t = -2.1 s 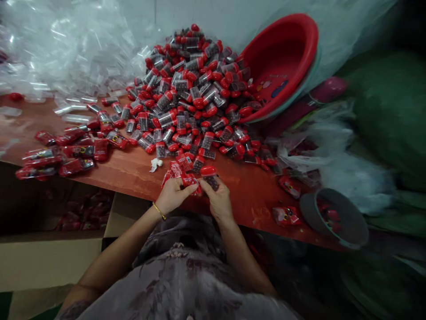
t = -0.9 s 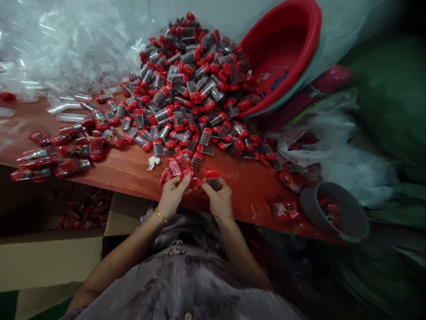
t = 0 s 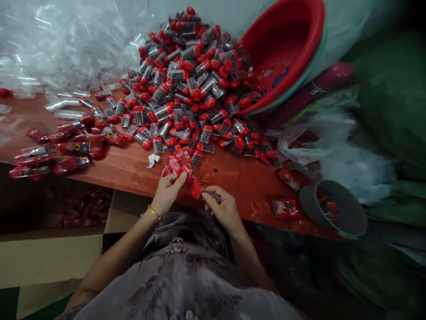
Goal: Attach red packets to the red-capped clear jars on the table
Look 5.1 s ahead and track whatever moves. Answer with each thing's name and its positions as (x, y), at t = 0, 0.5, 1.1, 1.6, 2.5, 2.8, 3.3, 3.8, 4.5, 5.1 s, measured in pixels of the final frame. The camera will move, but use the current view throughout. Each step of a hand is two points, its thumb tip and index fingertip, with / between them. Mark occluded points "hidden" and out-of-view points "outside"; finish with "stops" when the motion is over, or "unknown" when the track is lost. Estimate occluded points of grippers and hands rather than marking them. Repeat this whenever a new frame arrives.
red-capped clear jar: (204, 193) (214, 183) (214, 175) (213, 174) (202, 196) (200, 197) (200, 189) (195, 185) (203, 185) (221, 186)
red printed packet: (188, 177) (188, 178) (191, 177) (185, 176) (187, 180) (189, 180) (189, 177) (188, 175) (196, 173) (220, 186)
left hand: (191, 175)/(191, 182) (188, 173)/(186, 179) (195, 178)/(194, 181) (184, 172)/(182, 178) (189, 176)/(190, 181) (186, 174)/(189, 179) (198, 185)/(194, 179) (192, 183)/(193, 189) (205, 185)/(198, 197) (214, 195)/(218, 185)
right hand: (202, 194)/(201, 196) (210, 184)/(212, 181) (201, 186)/(199, 191) (214, 180)/(219, 172) (208, 193)/(202, 197) (205, 193)/(201, 197) (207, 189)/(199, 187) (201, 188)/(197, 184) (211, 186)/(202, 188) (219, 193)/(215, 189)

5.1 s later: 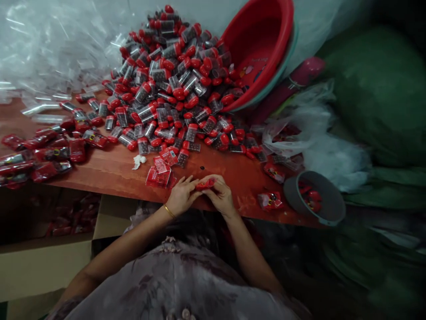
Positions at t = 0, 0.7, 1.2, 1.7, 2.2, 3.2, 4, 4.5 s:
left hand: (201, 193)/(204, 183) (198, 192)/(203, 186) (204, 195)/(203, 181) (204, 191)/(206, 184) (205, 191)/(206, 182) (200, 193)/(202, 181) (193, 189)/(196, 191) (193, 190)/(195, 190)
right hand: (203, 191)/(200, 187) (201, 192)/(200, 187) (202, 190)/(201, 189) (213, 189)/(207, 186) (212, 187)/(208, 189) (199, 190)/(201, 188) stops

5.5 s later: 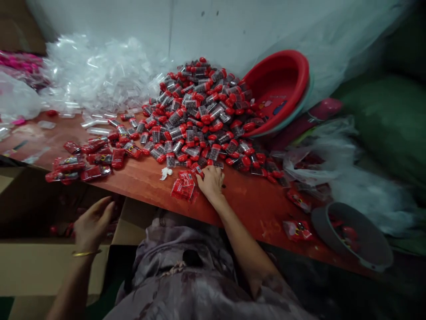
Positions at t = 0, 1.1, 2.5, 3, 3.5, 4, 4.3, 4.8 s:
red-capped clear jar: (202, 168) (211, 172) (220, 205) (218, 200) (214, 201) (209, 200) (206, 197) (205, 195)
red printed packet: (186, 181) (188, 182) (196, 191) (205, 187) (201, 191) (196, 188) stops
left hand: (121, 201)/(119, 196) (197, 184)/(192, 185) (207, 193)/(204, 195) (212, 192)/(211, 201) (216, 195)/(217, 198) (211, 192)/(215, 193) (208, 188)/(209, 189) (205, 189)/(211, 191)
right hand: (198, 175)/(200, 173) (203, 180)/(199, 187) (214, 206)/(212, 204) (217, 198)/(213, 200) (211, 201)/(206, 202) (208, 202)/(201, 199) (207, 203)/(201, 202) (205, 200)/(202, 201)

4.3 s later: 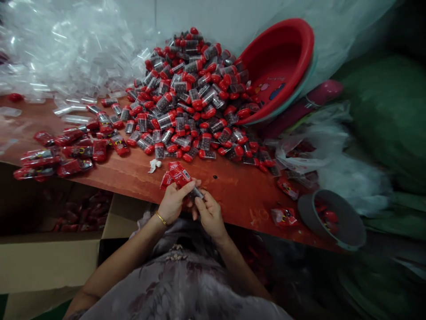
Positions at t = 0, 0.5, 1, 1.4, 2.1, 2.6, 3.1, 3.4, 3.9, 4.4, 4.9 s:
red-capped clear jar: (195, 191) (193, 189) (181, 184) (67, 195) hidden hidden hidden hidden hidden hidden hidden
red printed packet: (184, 180) (183, 178) (177, 177) (67, 196) hidden hidden hidden hidden hidden hidden hidden
red-capped clear jar: hidden hidden hidden (212, 151) (207, 179) stops
left hand: (196, 182)/(199, 182) (193, 183)/(201, 184) (181, 182)/(189, 188) (64, 196)/(88, 188) (179, 175)/(179, 174) (184, 169)/(181, 165) (171, 159)/(167, 156) (154, 160)/(154, 164) (188, 162)/(186, 160) (188, 163)/(186, 163) (187, 159)/(189, 158)
right hand: (195, 197)/(191, 196) (194, 194)/(191, 195) (176, 193)/(184, 200) (201, 156)/(204, 151) (206, 183)/(211, 174) (206, 183)/(207, 177) (207, 183)/(208, 176) (207, 182)/(208, 176) (208, 182)/(208, 176) (208, 182)/(207, 176) (210, 181)/(213, 173)

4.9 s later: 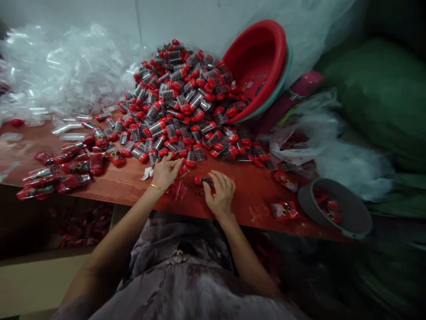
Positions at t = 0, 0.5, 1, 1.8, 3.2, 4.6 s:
red-capped clear jar: (203, 181) (204, 180) (206, 179) (203, 186) (197, 190) (175, 182)
red printed packet: (181, 168) (185, 166) (182, 181) (176, 184) (179, 175) (163, 173)
left hand: (181, 162)/(183, 161) (187, 172)/(187, 175) (186, 184)/(182, 194) (177, 175)/(176, 182) (189, 183)/(182, 183) (174, 175)/(179, 178)
right hand: (204, 182)/(207, 173) (196, 173)/(193, 175) (191, 182)/(188, 193) (203, 191)/(206, 182) (195, 196)/(201, 186) (185, 191)/(181, 188)

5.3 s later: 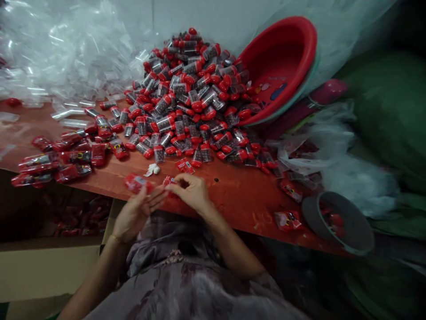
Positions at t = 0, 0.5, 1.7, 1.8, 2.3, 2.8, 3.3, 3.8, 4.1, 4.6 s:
red-capped clear jar: hidden (213, 167) (220, 177) (220, 177) (220, 177) (219, 184) (217, 204) (213, 204) (211, 201) (205, 196)
red printed packet: hidden (174, 186) (193, 161) (195, 163) (185, 174) (186, 180) (194, 185) (197, 190) (198, 184) (195, 183)
right hand: (172, 179)/(176, 179) (207, 178)/(205, 170) (202, 170)/(195, 173) (204, 171)/(199, 177) (209, 178)/(208, 175) (217, 188)/(221, 180) (224, 205)/(215, 203) (219, 203)/(211, 206) (217, 202)/(209, 201) (211, 200)/(205, 197)

